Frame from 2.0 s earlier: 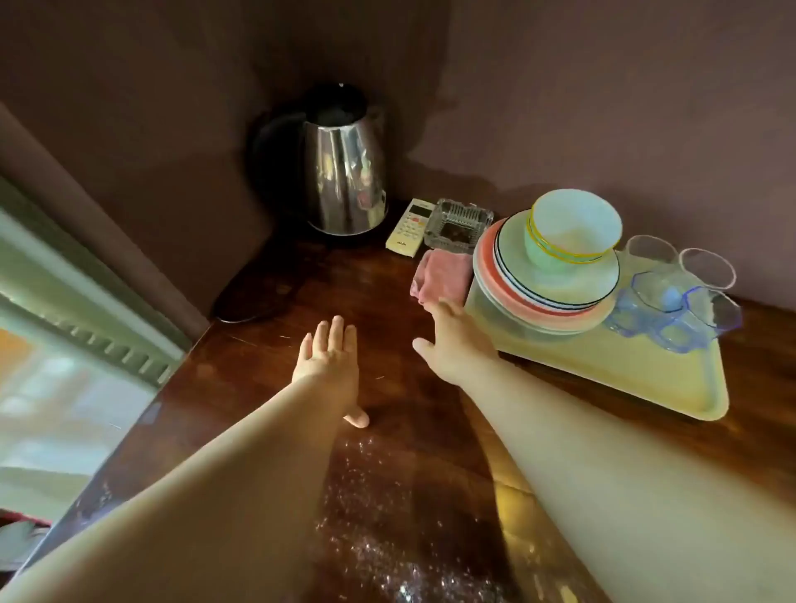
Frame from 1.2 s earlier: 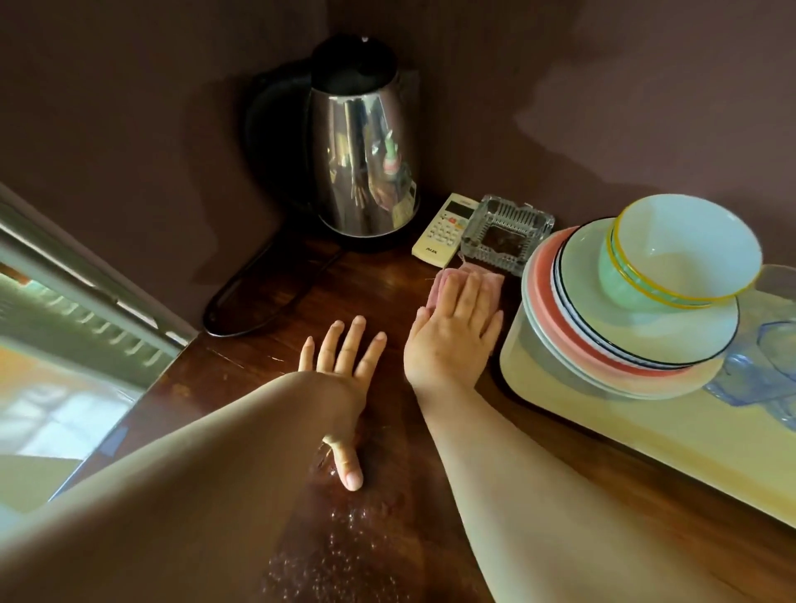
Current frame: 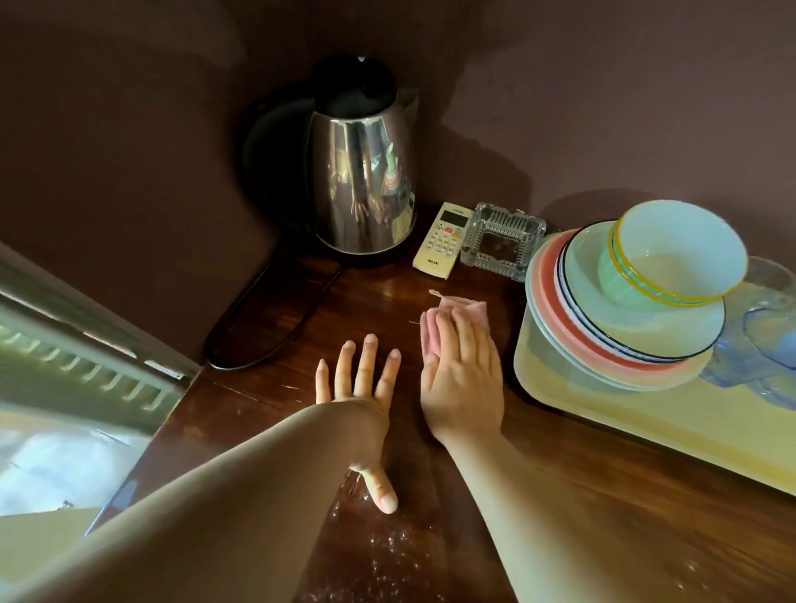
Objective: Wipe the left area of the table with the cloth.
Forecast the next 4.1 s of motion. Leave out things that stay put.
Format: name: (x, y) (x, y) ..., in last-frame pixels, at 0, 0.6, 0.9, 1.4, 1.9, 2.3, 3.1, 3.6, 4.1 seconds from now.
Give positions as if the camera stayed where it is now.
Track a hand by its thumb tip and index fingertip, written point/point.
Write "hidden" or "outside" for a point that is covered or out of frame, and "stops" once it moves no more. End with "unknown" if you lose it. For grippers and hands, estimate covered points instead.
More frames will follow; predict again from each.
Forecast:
pink cloth: (453, 321) (399, 295) (379, 293) (376, 304) (342, 323) (354, 328) (452, 306) (480, 307) (465, 378)
left hand: (388, 505)/(389, 349) (386, 493)/(388, 349) (389, 481)/(388, 350) (340, 414)/(321, 319) (319, 467)/(318, 330) stops
right hand: (434, 358)/(443, 317) (398, 331)/(384, 290) (387, 328)/(364, 289) (369, 334)/(362, 294) (340, 365)/(330, 319) (353, 364)/(352, 318) (430, 326)/(460, 289) (454, 326)/(490, 290) (442, 408)/(464, 362)

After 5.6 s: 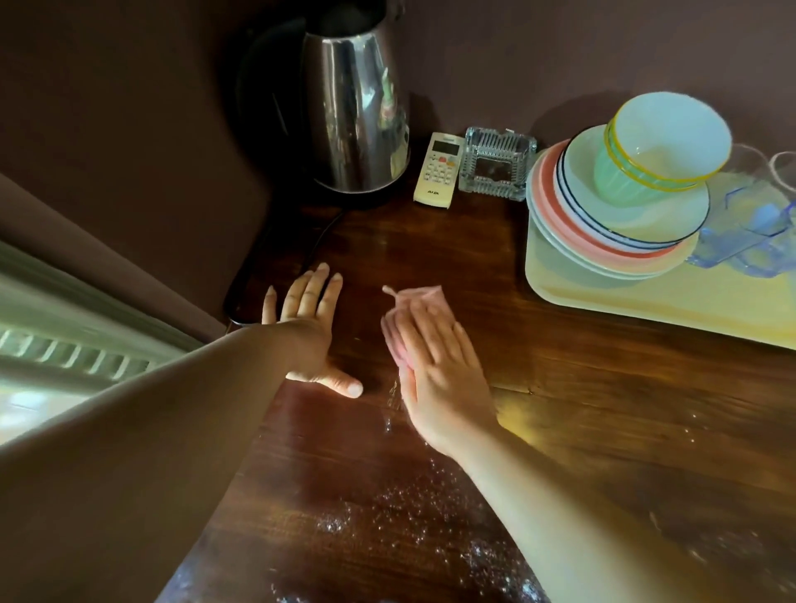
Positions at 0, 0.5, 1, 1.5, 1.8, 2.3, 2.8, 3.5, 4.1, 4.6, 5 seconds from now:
pink cloth: (414, 316) (378, 278) (358, 320) (346, 331) (338, 317) (317, 351) (284, 340) (278, 373) (248, 377) (226, 429) (207, 475)
left hand: (368, 399)/(333, 270) (363, 398)/(334, 273) (365, 396)/(335, 273) (363, 396)/(331, 273) (322, 374)/(224, 309) (273, 357)/(212, 366) (284, 376)/(215, 364) (220, 330)/(234, 347) (206, 327)/(243, 364) (236, 354)/(247, 384) (243, 348)/(236, 379)
right hand: (409, 363)/(408, 313) (383, 291)/(378, 259) (368, 317)/(366, 277) (351, 325)/(353, 285) (344, 318)/(342, 279) (331, 370)/(323, 349) (297, 348)/(278, 330) (292, 378)/(268, 363) (257, 386)/(230, 362) (234, 425)/(212, 414) (213, 477)/(188, 471)

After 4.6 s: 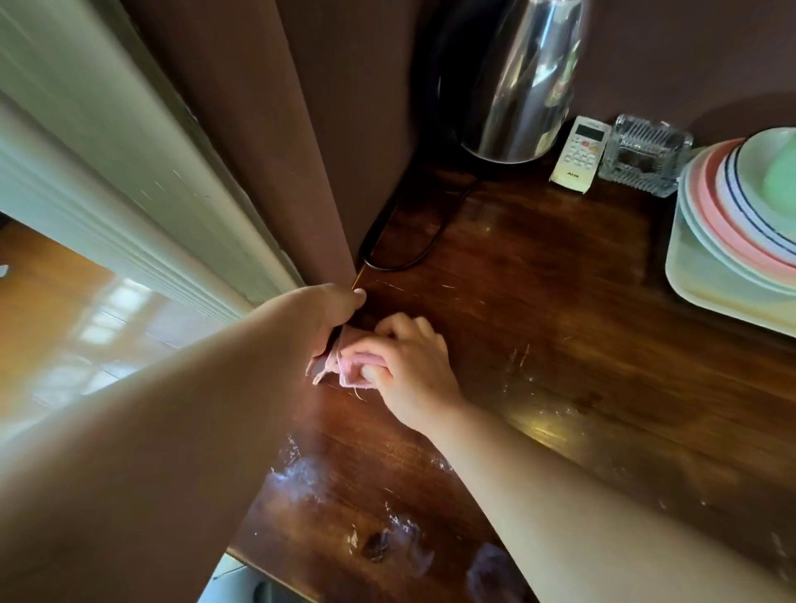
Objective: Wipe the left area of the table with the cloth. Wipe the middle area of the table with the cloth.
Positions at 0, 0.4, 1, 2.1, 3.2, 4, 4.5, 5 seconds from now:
pink cloth: (356, 358) (336, 394) (315, 403) (254, 503) (377, 396) (495, 338) (503, 367) (523, 379)
left hand: (363, 295)/(364, 326) (369, 291)/(351, 320) (328, 342)/(341, 328) (287, 399)/(295, 397) (321, 385)/(333, 354) (391, 358)/(385, 325) stops
right hand: (363, 355)/(345, 342) (341, 397)/(321, 386) (312, 391)/(306, 380) (239, 496)/(237, 477) (382, 406)/(370, 390) (502, 351)/(501, 327) (514, 382)/(513, 352) (534, 391)/(528, 363)

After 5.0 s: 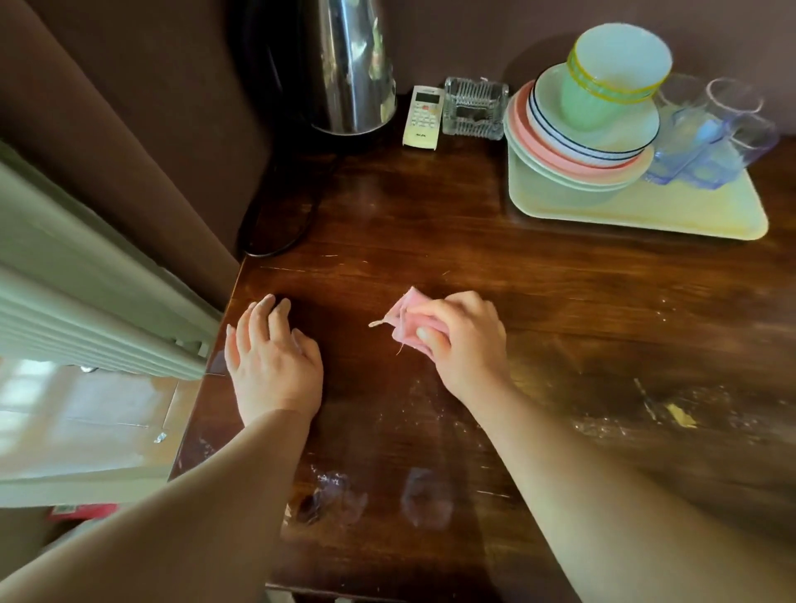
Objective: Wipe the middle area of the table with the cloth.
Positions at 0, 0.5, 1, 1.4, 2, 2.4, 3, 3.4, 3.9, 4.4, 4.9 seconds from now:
pink cloth: (415, 318) (463, 274) (498, 284) (506, 238) (522, 245) (521, 257) (528, 250) (514, 273) (516, 311) (539, 298) (504, 303)
left hand: (291, 330)/(278, 302) (292, 329)/(279, 301) (322, 318)/(318, 288) (412, 273)/(404, 250) stops
right hand: (427, 325)/(417, 303) (479, 281)/(468, 263) (512, 293)/(496, 269) (520, 245)/(511, 223) (522, 283)/(526, 230) (539, 279)/(526, 247) (536, 261)/(527, 237) (513, 279)/(516, 265) (513, 319)/(522, 309) (535, 296)/(551, 290) (507, 299)/(518, 293)

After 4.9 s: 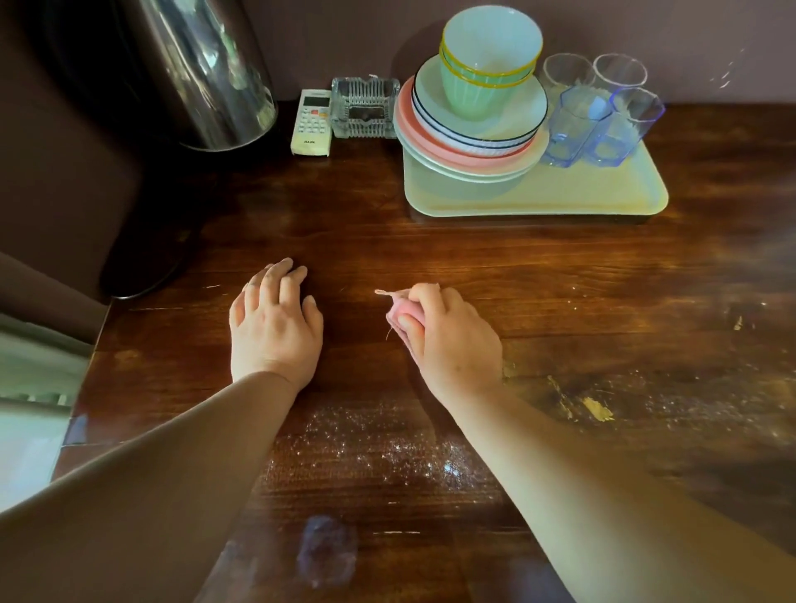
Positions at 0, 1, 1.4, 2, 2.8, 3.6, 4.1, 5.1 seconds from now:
pink cloth: (405, 313) (346, 385) (335, 372) (321, 350) (289, 419) (275, 454) (264, 450) outside
left hand: (303, 296)/(296, 271) (302, 293)/(296, 267) (298, 290)/(294, 263) (258, 301)/(264, 266) (218, 384)/(220, 350) (215, 384)/(219, 351) (215, 384)/(219, 351) (205, 505)/(225, 468)
right hand: (406, 309)/(420, 301) (335, 383)/(362, 371) (319, 374)/(348, 359) (317, 354)/(343, 347) (273, 422)/(301, 407) (264, 459)/(296, 442) (261, 454)/(291, 435) outside/(293, 577)

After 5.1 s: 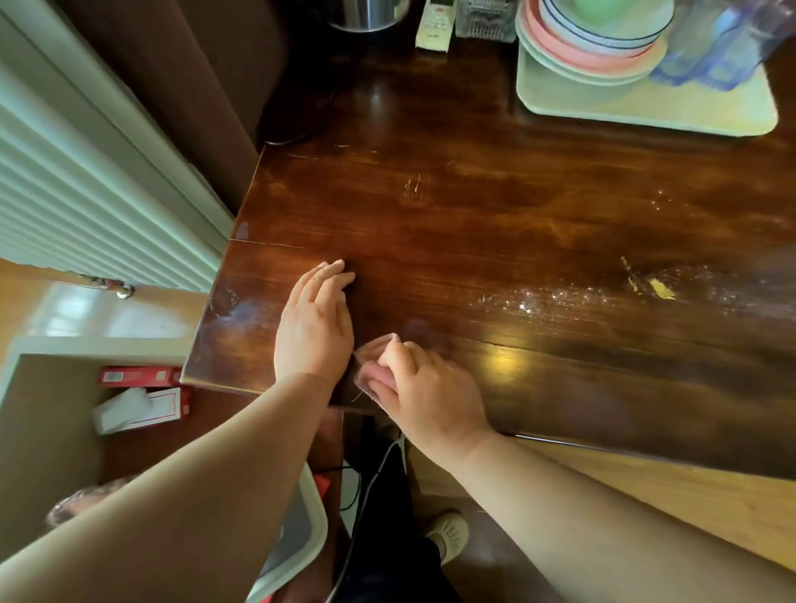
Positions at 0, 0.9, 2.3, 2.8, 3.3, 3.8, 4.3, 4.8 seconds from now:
pink cloth: (376, 368) (451, 347) (480, 307) (482, 309) (500, 286) (518, 287) (524, 319) (535, 338)
left hand: (337, 292)/(347, 277) (338, 295)/(345, 274) (419, 244)/(411, 225) stops
right hand: (371, 374)/(396, 353) (447, 347)/(469, 347) (474, 311)/(497, 310) (480, 310)/(499, 316) (497, 281)/(511, 289) (515, 282)/(529, 289) (523, 315)/(529, 322) (531, 338)/(537, 341)

